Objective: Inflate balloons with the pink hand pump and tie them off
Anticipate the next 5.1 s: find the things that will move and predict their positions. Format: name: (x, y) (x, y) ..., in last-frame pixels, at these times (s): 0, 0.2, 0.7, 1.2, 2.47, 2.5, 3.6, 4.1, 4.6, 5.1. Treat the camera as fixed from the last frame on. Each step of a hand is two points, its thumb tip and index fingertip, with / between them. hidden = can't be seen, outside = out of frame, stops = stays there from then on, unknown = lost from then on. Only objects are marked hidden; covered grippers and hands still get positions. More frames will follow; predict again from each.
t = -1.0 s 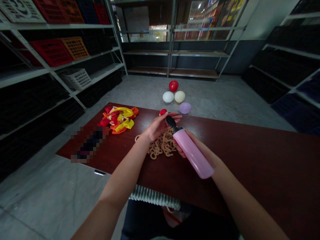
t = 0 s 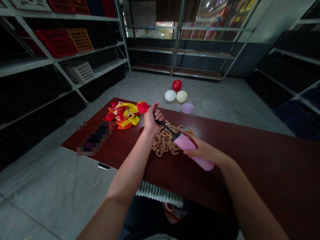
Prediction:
pink hand pump: (186, 143) (185, 141) (193, 131) (190, 133) (194, 131) (194, 131) (183, 134) (189, 132) (194, 133) (190, 135)
red balloon with gold print: (142, 107) (134, 105) (120, 109) (134, 111) (120, 108) (120, 108) (140, 110) (119, 113) (119, 109) (137, 107)
left hand: (154, 104)/(158, 104) (147, 103)/(151, 103) (126, 97)/(136, 114) (147, 106)/(147, 117) (137, 103)/(138, 113) (137, 103)/(138, 113) (157, 108)/(159, 120) (134, 105)/(137, 115) (136, 101)/(138, 114) (155, 104)/(155, 120)
right hand: (183, 151)/(180, 130) (184, 150)/(182, 128) (193, 137)/(199, 129) (190, 139)/(198, 135) (195, 136)/(203, 132) (195, 136)/(203, 133) (181, 140)/(190, 132) (190, 138)/(200, 135) (195, 138)/(204, 136) (189, 141)/(197, 135)

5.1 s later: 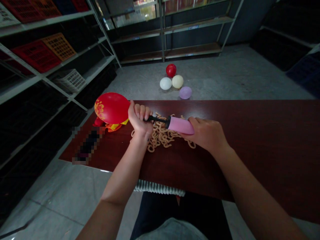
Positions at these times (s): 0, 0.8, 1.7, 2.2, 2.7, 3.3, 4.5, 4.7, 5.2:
pink hand pump: (178, 125) (177, 123) (176, 125) (171, 124) (182, 121) (180, 124) (185, 120) (186, 120) (182, 123)
red balloon with gold print: (113, 108) (104, 114) (106, 111) (110, 112) (100, 117) (89, 113) (99, 119) (93, 118) (85, 117)
left hand: (132, 99)/(137, 117) (123, 104)/(125, 114) (129, 101)/(133, 117) (135, 103)/(138, 117) (122, 106)/(124, 114) (115, 100)/(121, 115) (121, 106)/(126, 116) (117, 105)/(122, 116) (108, 102)/(117, 115)
right hand: (180, 131)/(189, 122) (181, 128)/(190, 122) (177, 132)/(186, 122) (172, 132)/(181, 120) (185, 127)/(196, 117) (181, 131)/(190, 122) (193, 122)/(200, 114) (194, 123)/(199, 115) (185, 129)/(194, 122)

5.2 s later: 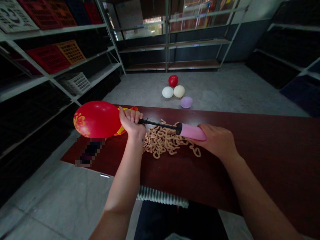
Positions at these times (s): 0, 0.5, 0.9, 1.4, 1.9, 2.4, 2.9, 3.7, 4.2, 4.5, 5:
pink hand pump: (189, 131) (182, 134) (180, 132) (195, 130) (191, 131) (181, 134) (181, 131) (193, 128) (181, 135) (177, 132) (190, 128)
red balloon with gold print: (98, 119) (127, 117) (115, 120) (104, 121) (104, 118) (121, 115) (112, 117) (99, 120) (118, 116) (116, 114) (102, 120)
left hand: (120, 106)/(127, 119) (150, 110)/(154, 124) (138, 109)/(145, 119) (125, 110)/(133, 115) (127, 107)/(138, 118) (144, 109)/(153, 122) (137, 109)/(143, 117) (123, 108)/(130, 119) (146, 109)/(153, 124) (142, 109)/(148, 121) (129, 111)/(131, 118)
right hand: (190, 137)/(199, 131) (182, 140)/(190, 130) (180, 138)/(189, 128) (198, 134)/(206, 124) (191, 137)/(200, 129) (179, 140)/(186, 128) (181, 137)/(189, 127) (196, 133)/(204, 125) (179, 140)/(186, 128) (176, 139)/(182, 128) (192, 133)/(202, 125)

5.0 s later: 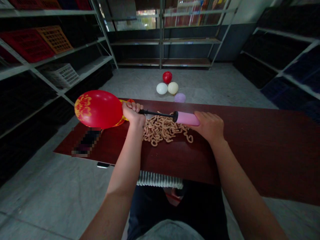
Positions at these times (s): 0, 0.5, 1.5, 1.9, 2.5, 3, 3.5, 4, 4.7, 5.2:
pink hand pump: (185, 118) (187, 118) (175, 120) (185, 118) (185, 121) (176, 122) (180, 119) (190, 117) (176, 124) (174, 120)
red balloon with gold print: (99, 109) (92, 107) (109, 107) (100, 111) (101, 102) (116, 103) (104, 108) (95, 112) (114, 102) (109, 108)
left hand: (126, 101)/(129, 108) (123, 97)/(130, 109) (134, 100)/(141, 110) (126, 102)/(130, 109) (129, 96)/(136, 110) (142, 100)/(148, 113) (130, 102)/(134, 109) (123, 100)/(129, 110) (143, 97)/(151, 114) (136, 101)/(141, 111)
right hand: (186, 123)/(195, 116) (186, 125)/(196, 118) (175, 126)/(183, 118) (188, 122)/(196, 115) (184, 127)/(192, 122) (175, 129)/(181, 118) (184, 122)/(191, 115) (194, 120)/(200, 113) (176, 130)/(180, 118) (176, 125)/(182, 117)

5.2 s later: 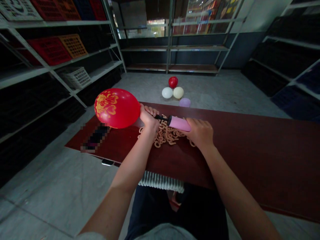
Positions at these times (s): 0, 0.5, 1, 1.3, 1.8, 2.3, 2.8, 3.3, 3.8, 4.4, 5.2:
pink hand pump: (178, 123) (191, 120) (184, 124) (177, 126) (178, 122) (190, 117) (187, 119) (179, 122) (177, 120) (190, 118) (179, 124)
red balloon with gold print: (118, 108) (102, 108) (108, 101) (114, 100) (109, 106) (101, 111) (101, 103) (113, 103) (108, 108) (93, 108) (118, 103)
left hand: (143, 103)/(147, 112) (129, 101)/(135, 109) (137, 98)/(143, 112) (145, 99)/(150, 114) (137, 102)/(141, 111) (128, 103)/(130, 111) (130, 98)/(136, 111) (143, 100)/(148, 113) (137, 102)/(139, 112) (127, 101)/(128, 111) (148, 104)/(149, 114)
right hand: (179, 128)/(186, 121) (196, 124)/(201, 116) (185, 130)/(190, 120) (177, 132)/(182, 122) (181, 127)/(185, 118) (203, 121)/(205, 112) (193, 124)/(199, 117) (183, 128)/(189, 120) (185, 124)/(189, 119) (199, 122)/(202, 114) (182, 129)/(187, 120)

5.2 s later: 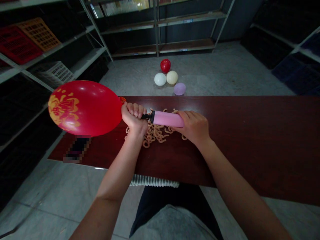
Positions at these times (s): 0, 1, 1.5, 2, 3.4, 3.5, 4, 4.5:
pink hand pump: (167, 119) (180, 113) (167, 122) (164, 117) (166, 120) (166, 120) (167, 115) (178, 112)
red balloon with gold print: (86, 108) (51, 118) (79, 103) (76, 111) (74, 105) (72, 112) (72, 115) (56, 119)
left hand: (128, 102)/(130, 114) (99, 99)/(107, 112) (124, 97)/(131, 115) (120, 100)/(124, 112) (124, 99)/(129, 115) (124, 99)/(130, 115) (115, 101)/(119, 112) (101, 100)/(108, 112)
right hand: (172, 124)/(177, 113) (190, 114)/(194, 107) (168, 129)/(177, 116) (170, 121)/(175, 112) (166, 126)/(175, 115) (167, 125)/(175, 114) (176, 118)/(178, 109) (191, 113)/(192, 105)

